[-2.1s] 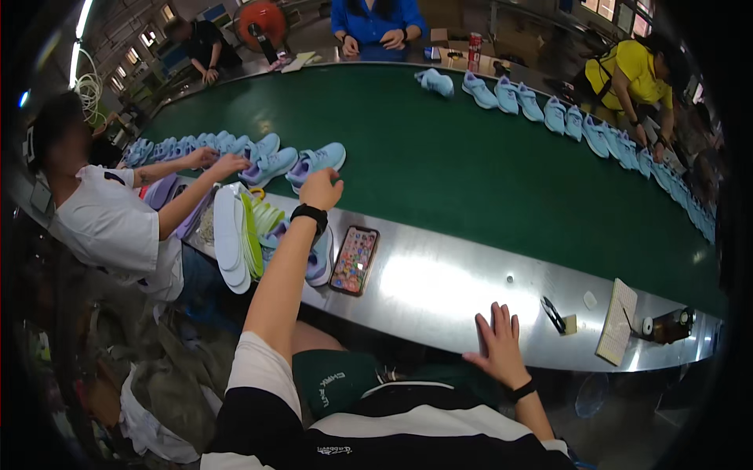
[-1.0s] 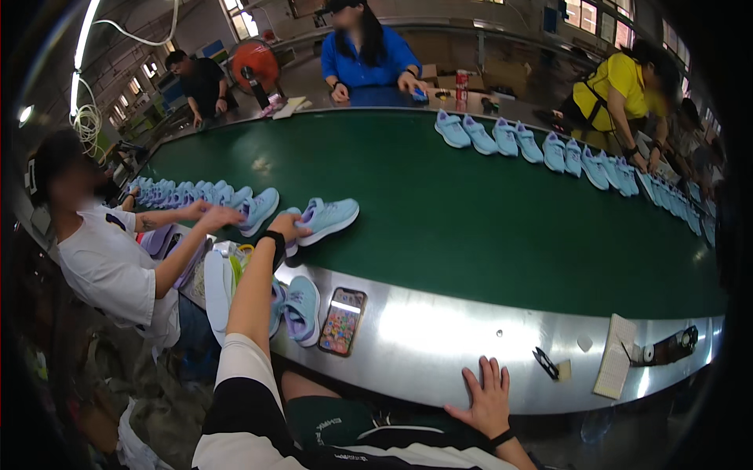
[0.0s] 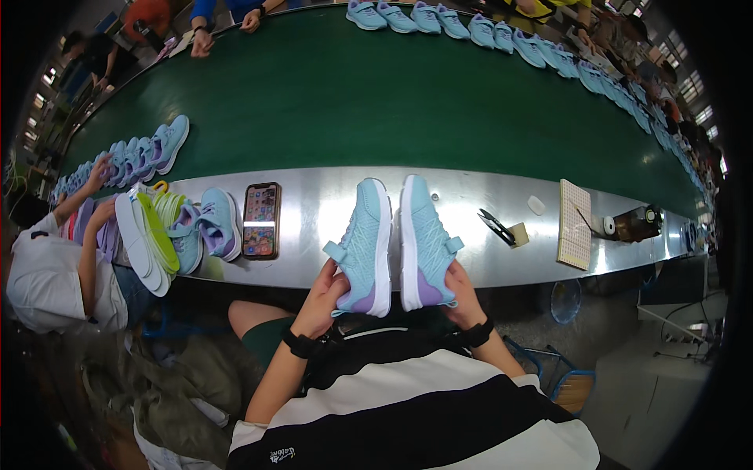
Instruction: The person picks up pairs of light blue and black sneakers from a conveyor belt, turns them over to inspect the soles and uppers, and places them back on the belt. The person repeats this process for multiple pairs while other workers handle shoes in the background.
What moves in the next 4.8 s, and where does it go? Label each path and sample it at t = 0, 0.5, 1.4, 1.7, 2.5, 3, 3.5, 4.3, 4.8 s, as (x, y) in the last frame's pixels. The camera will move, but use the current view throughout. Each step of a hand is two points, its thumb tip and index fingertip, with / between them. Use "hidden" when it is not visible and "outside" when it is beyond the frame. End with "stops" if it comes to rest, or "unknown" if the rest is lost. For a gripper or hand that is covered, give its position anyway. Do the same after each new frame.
light blue sneaker: (365, 249) (350, 235) (344, 210) (349, 220) (370, 211) (365, 15) stops
light blue sneaker: (425, 244) (418, 228) (399, 206) (396, 216) (375, 261) (392, 10) stops
left hand: (346, 278)/(344, 250) (345, 284)/(330, 252) (311, 220)/(343, 211) (325, 244)/(327, 225) (318, 248)/(319, 242) (321, 248)/(324, 245) (318, 251)/(321, 248) (313, 246)/(316, 243) (311, 250)/(316, 247)
right hand: (431, 268)/(425, 245) (427, 276)/(440, 229) (430, 205)/(399, 199) (425, 224)/(432, 197) (389, 245)/(383, 231) outside (388, 249)/(388, 226) (387, 257)/(390, 234) (391, 259)/(397, 237)

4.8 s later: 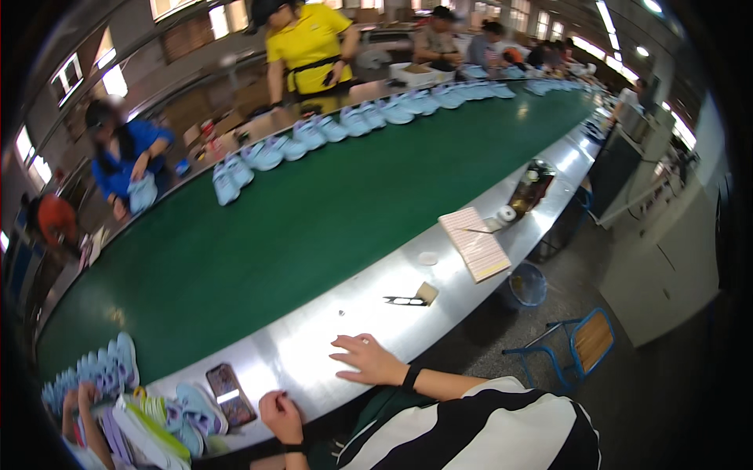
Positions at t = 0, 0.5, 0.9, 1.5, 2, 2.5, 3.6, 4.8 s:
black thread snips: (405, 301) (405, 301) (405, 301) (405, 301) (405, 301) (405, 301) (418, 275) (442, 257)
right hand: (340, 374)/(334, 356) (339, 375)/(332, 356) (347, 373)/(340, 355) (351, 370)/(343, 353) (349, 371)/(340, 353) (347, 371)/(338, 352) (423, 283)/(426, 272) (363, 371)/(349, 351)

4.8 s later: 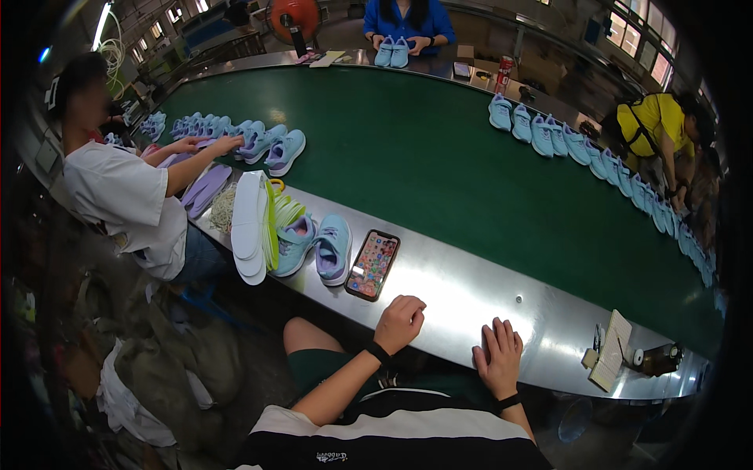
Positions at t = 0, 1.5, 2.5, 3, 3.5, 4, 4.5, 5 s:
light blue sneaker: (265, 143) (265, 143) (265, 143) (265, 143) (265, 143) (265, 143) (265, 143) (300, 143)
light blue sneaker: (286, 152) (286, 152) (286, 152) (286, 152) (286, 152) (286, 152) (334, 149) (319, 156)

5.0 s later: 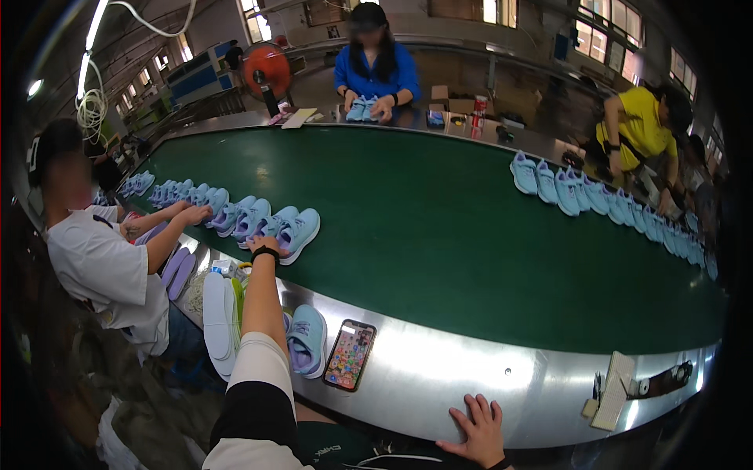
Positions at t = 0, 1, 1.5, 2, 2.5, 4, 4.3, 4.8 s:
light blue sneaker: (275, 227) (329, 241) (438, 415) (438, 407) (409, 407) (427, 397) (419, 395) (417, 392)
light blue sneaker: (299, 234) (355, 241) (468, 426) (476, 403) (450, 404) (469, 391) (457, 396) (410, 422)
left hand: (288, 255)/(271, 243) (349, 258)/(333, 243) (419, 435)/(410, 407) (405, 421)/(411, 393) (393, 432)/(395, 398) (388, 391)/(408, 384) (392, 399)/(403, 379) (379, 388)/(383, 380)
right hand: (439, 443)/(454, 412) (436, 434)/(450, 404) (461, 444)/(495, 412) (483, 415)/(474, 398) (444, 431)/(458, 394) (494, 390)/(470, 378) (480, 410)/(478, 390) (426, 408)/(432, 399)

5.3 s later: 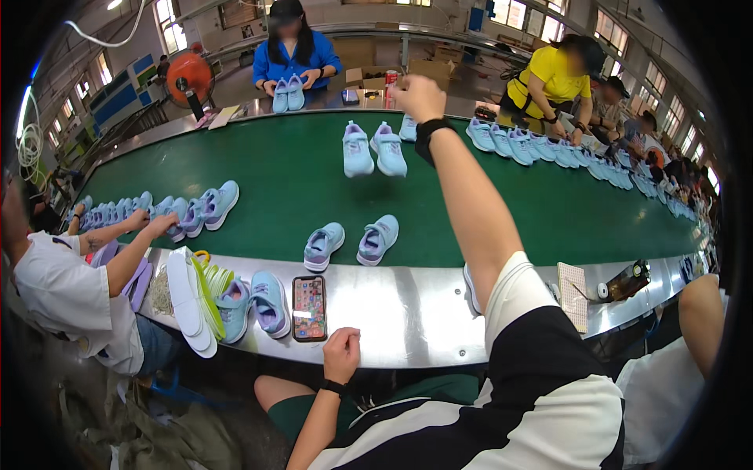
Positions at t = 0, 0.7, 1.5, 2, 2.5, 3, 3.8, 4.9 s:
light blue sneaker: (324, 246) (328, 245) (367, 318) (367, 328) (368, 331) (369, 335) (359, 311) (359, 311)
light blue sneaker: (378, 240) (387, 239) (419, 312) (424, 322) (427, 321) (429, 324) (416, 325) (386, 378)
left hand: (352, 335)/(356, 333) (314, 245)/(309, 230) (354, 353)/(346, 317) (347, 358)/(337, 319) (351, 360)/(338, 321) (357, 369)/(339, 323) (350, 343)/(344, 322) (365, 361)/(358, 329)
right hand: (384, 98)/(402, 94) (382, 243)/(400, 236) (427, 335)/(424, 304) (434, 342)/(425, 311) (440, 340)/(434, 303) (443, 340)/(433, 308) (430, 346)/(424, 309) (562, 315)/(564, 315)

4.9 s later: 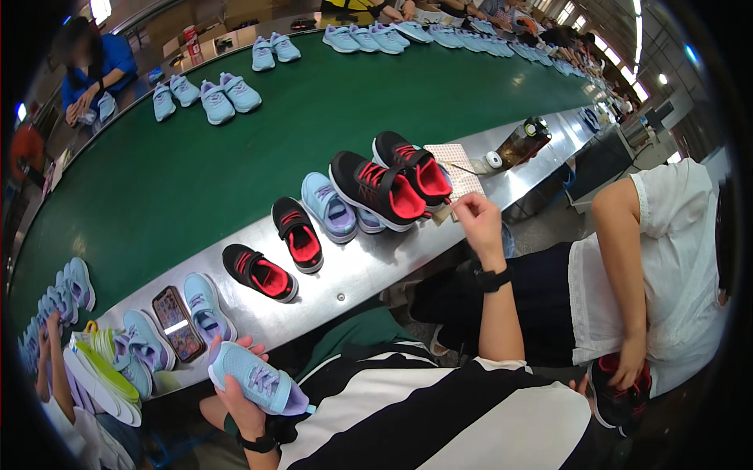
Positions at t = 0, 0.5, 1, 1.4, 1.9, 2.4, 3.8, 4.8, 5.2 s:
light blue sneaker: (259, 378) (267, 375) (276, 361) (288, 364) (305, 387) (326, 420) (336, 428) (336, 422) (339, 415)
small white eraser: hidden hidden (437, 178) (428, 205) (409, 257) (375, 340) hidden (426, 293) (474, 173)
left hand: (225, 375)/(216, 332) (237, 365)/(228, 329) (249, 343)/(241, 309) (256, 343)/(258, 308) (322, 382)/(302, 329) (346, 421)/(345, 389) (360, 424)/(346, 402) (355, 423)/(341, 399) (360, 417)/(346, 393)
right hand: (450, 209)/(452, 207) (427, 203)/(444, 169) (414, 210)/(426, 200) (441, 180)/(440, 174) (350, 245)/(331, 234) (385, 337)/(375, 315) (349, 403)/(339, 398) (436, 285)/(437, 276) (486, 163)/(482, 171)

